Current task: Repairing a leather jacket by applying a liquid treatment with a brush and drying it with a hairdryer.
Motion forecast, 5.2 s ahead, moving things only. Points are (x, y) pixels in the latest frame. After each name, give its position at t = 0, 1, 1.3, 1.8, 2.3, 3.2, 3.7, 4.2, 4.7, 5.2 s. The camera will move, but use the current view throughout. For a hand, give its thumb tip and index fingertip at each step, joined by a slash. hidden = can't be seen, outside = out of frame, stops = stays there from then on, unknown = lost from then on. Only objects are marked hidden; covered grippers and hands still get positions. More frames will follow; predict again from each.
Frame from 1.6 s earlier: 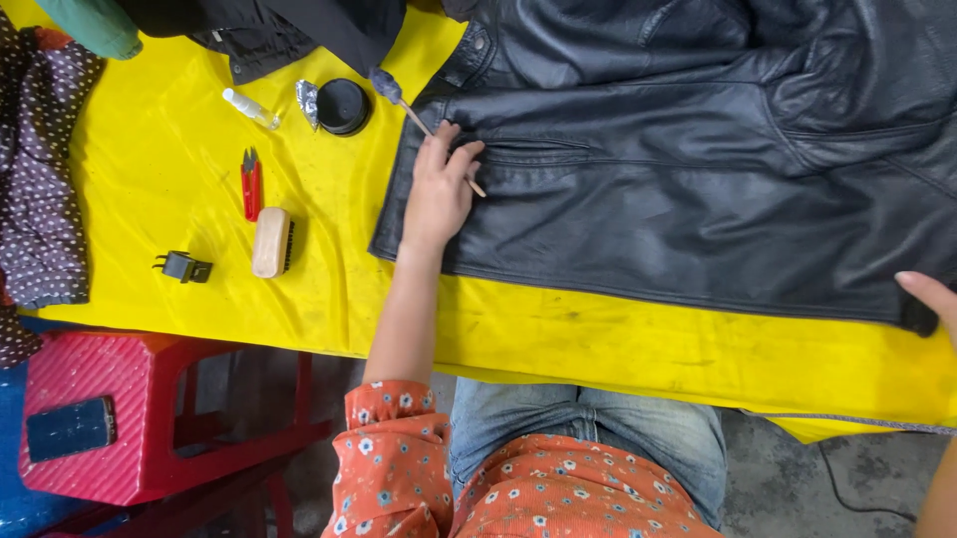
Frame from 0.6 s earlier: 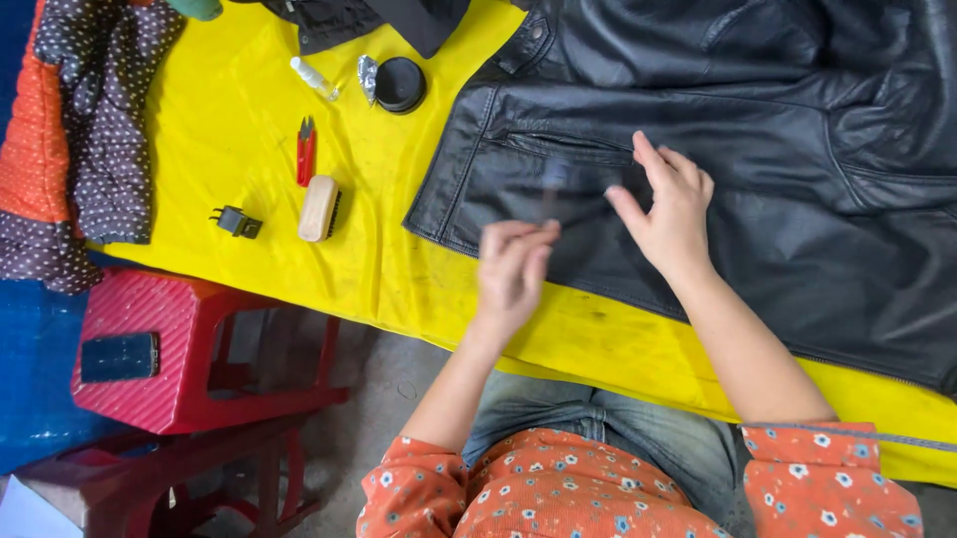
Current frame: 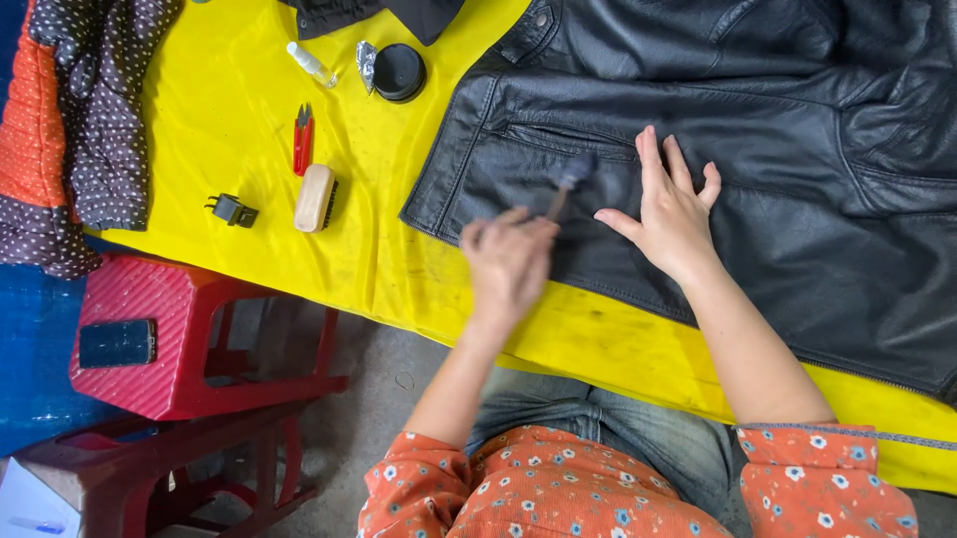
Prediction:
wooden stick dauber with dark cloth tip: (558, 205) (598, 235) (477, 204) (501, 202) (431, 180) (549, 216) (492, 203) (487, 195) (518, 216) (436, 179)
left hand: (543, 243)/(555, 228) (588, 281)/(603, 265) (466, 238)/(473, 223) (502, 239)/(508, 219) (433, 193)/(441, 178) (546, 253)/(555, 238) (490, 235)/(499, 226) (480, 225)/(488, 213) (502, 247)/(516, 242) (438, 203)/(448, 194)
right hand: (600, 215)/(649, 131) (591, 231)/(644, 135) stops

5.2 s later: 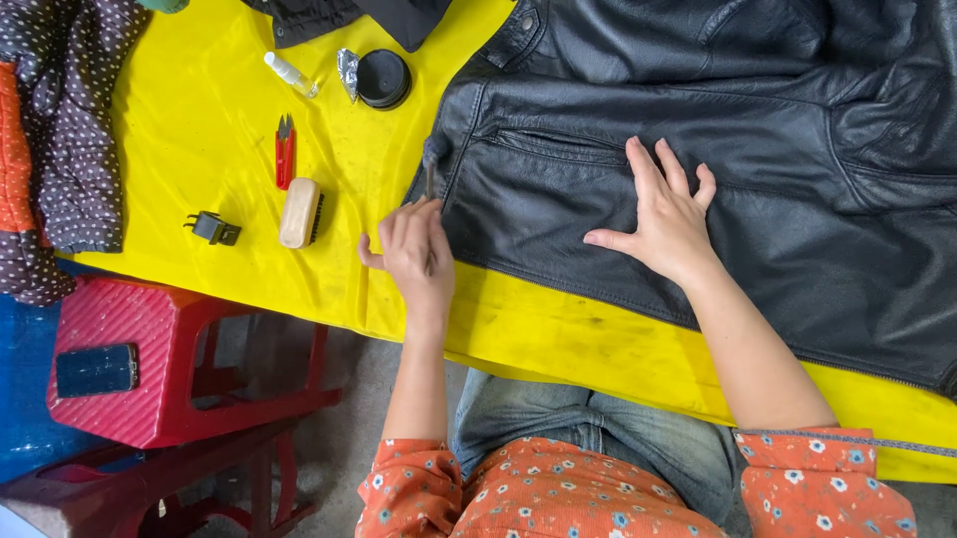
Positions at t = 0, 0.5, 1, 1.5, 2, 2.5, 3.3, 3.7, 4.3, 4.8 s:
wooden stick dauber with dark cloth tip: (431, 190) (496, 228) (547, 277) (465, 238) (374, 117) (383, 107) (508, 214) (515, 217) (566, 203) (609, 207)
left hand: (433, 214)/(443, 205) (490, 266)/(499, 264) (536, 327)/(546, 317) (459, 268)/(464, 259) (382, 128)/(383, 124) (388, 116)/(393, 112) (511, 249)/(515, 242) (511, 245)/(513, 238) (572, 235)/(577, 226) (613, 246)/(622, 234)
right hand: (585, 238)/(632, 145) (588, 239)/(631, 144) (593, 236)/(631, 143) (587, 237)/(632, 145) (587, 238)/(627, 147) (588, 238)/(627, 150) (593, 240)/(623, 157) (592, 240)/(616, 161) (595, 241)/(613, 160) (600, 239)/(631, 195)

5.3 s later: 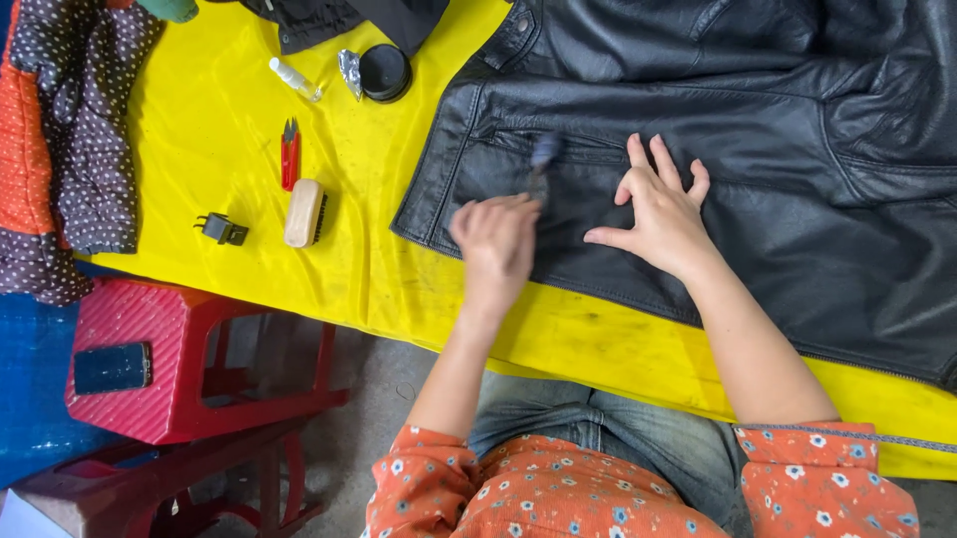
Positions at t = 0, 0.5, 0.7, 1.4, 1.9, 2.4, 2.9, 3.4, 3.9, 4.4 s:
wooden stick dauber with dark cloth tip: (531, 185) (541, 220) (538, 222) (442, 240) (435, 278) (429, 282) (454, 265) (494, 243) (485, 219) (434, 182)
left hand: (531, 218)/(538, 207) (542, 251)/(548, 244) (536, 258)/(546, 251) (441, 272)/(448, 260) (434, 309)/(443, 299) (428, 322)/(436, 310) (461, 303)/(468, 296) (498, 282)/(503, 277) (484, 243)/(486, 240) (422, 192)/(436, 189)

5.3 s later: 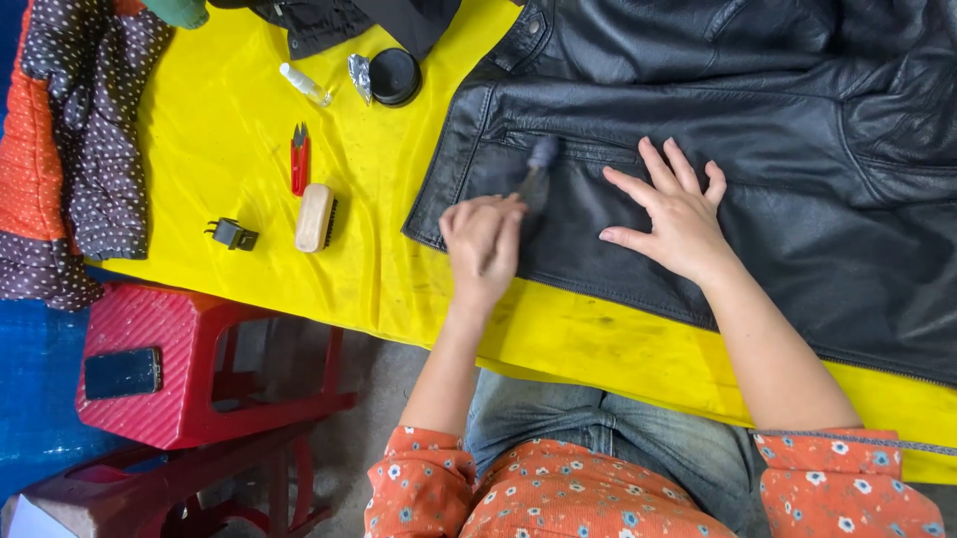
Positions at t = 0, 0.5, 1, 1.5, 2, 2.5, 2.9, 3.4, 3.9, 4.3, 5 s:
wooden stick dauber with dark cloth tip: (525, 185) (446, 170) (466, 152) (463, 163) (469, 156) (450, 131) (447, 144) (457, 160) (468, 180) (468, 181) (531, 212)
left hand: (519, 212)/(526, 210) (523, 147)/(540, 136) (554, 170)/(552, 151) (555, 159)/(567, 147) (565, 127)/(554, 129) (545, 134)/(534, 129) (535, 128)/(526, 129) (544, 119)/(508, 124) (458, 203)/(467, 211) (458, 209)/(469, 215) (510, 236)/(520, 248)
right hand: (604, 234)/(606, 175) (604, 230)/(629, 156) (603, 227)/(630, 153) (607, 225)/(634, 150) (607, 220)/(617, 151) (606, 216)/(621, 153) (605, 214)/(622, 153) (604, 215)/(616, 155) stops

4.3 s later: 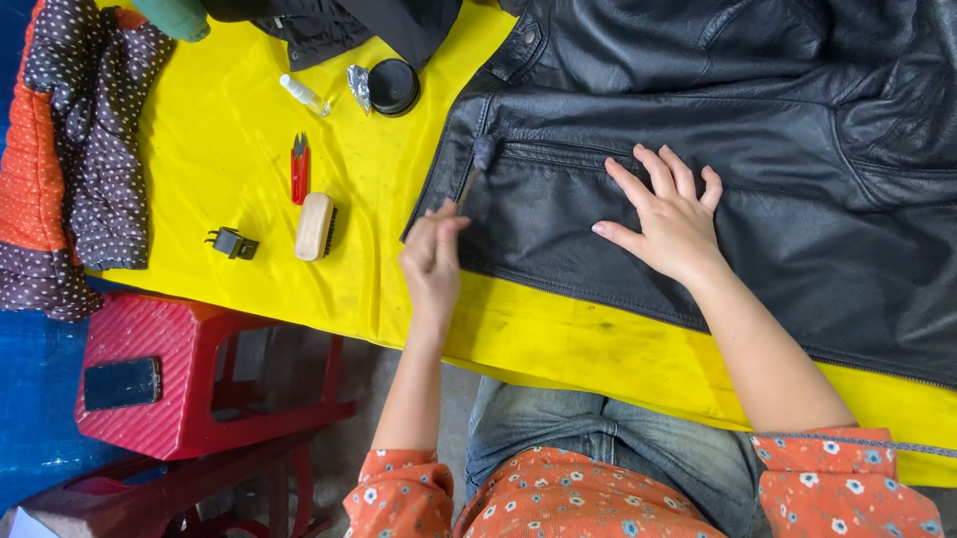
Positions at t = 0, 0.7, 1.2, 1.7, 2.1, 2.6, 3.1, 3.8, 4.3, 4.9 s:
wooden stick dauber with dark cloth tip: (465, 191) (527, 221) (581, 222) (597, 232) (558, 229) (467, 212) (458, 210) (564, 248) (538, 237) (462, 210)
left hand: (455, 219)/(467, 225) (507, 245)/(517, 257) (605, 268)/(591, 269) (598, 263)/(600, 268) (567, 266)/(564, 270) (439, 241)/(467, 246) (462, 232)/(466, 239) (582, 291)/(567, 288) (552, 274)/(543, 274) (474, 237)/(472, 250)

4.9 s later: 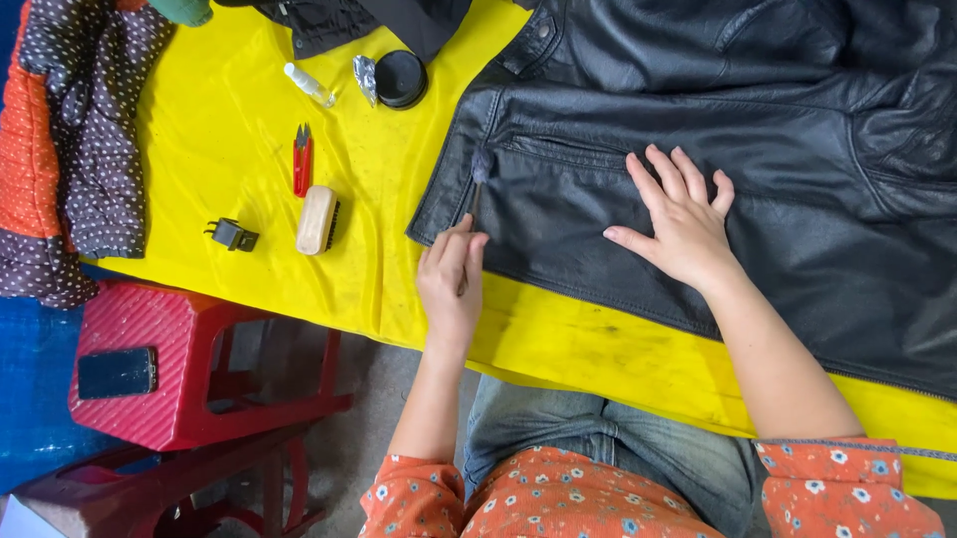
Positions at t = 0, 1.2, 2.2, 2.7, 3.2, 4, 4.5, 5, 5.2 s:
wooden stick dauber with dark cloth tip: (471, 208) (510, 269) (459, 211) (442, 217) (431, 220) stops
light blue hairdryer: hidden hidden hidden hidden hidden (687, 132) (651, 112) (594, 116) (566, 154)
left hand: (482, 236)/(480, 249) (512, 308)/(508, 312) (440, 239)/(457, 250) (416, 247)/(444, 256) (404, 243)/(432, 249) (397, 245)/(426, 245) stops

